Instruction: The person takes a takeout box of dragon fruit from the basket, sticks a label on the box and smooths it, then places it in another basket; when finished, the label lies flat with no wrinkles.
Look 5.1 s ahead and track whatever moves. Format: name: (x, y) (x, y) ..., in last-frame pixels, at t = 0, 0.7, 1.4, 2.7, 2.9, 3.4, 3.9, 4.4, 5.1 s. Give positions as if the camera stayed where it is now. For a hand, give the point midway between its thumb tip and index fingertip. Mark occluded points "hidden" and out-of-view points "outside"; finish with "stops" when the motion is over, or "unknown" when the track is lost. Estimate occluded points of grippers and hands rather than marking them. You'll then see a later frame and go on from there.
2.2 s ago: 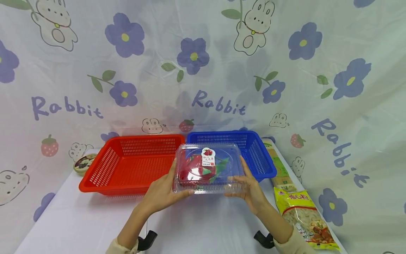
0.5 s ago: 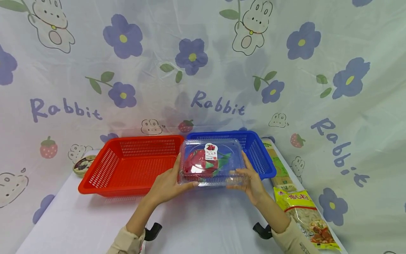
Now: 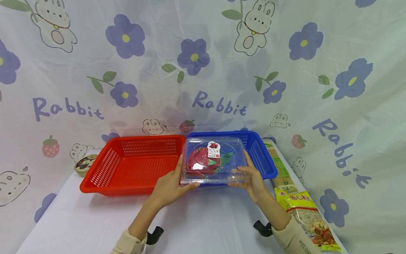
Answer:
clear plastic box of dragon fruit: (214, 160) (216, 157) (217, 155) (219, 153) stops
left hand: (185, 171) (185, 174) (188, 175) (192, 177) stops
right hand: (240, 160) (242, 157) (243, 156) (244, 154) (244, 154) (243, 154) (243, 153) (243, 151) (243, 150)

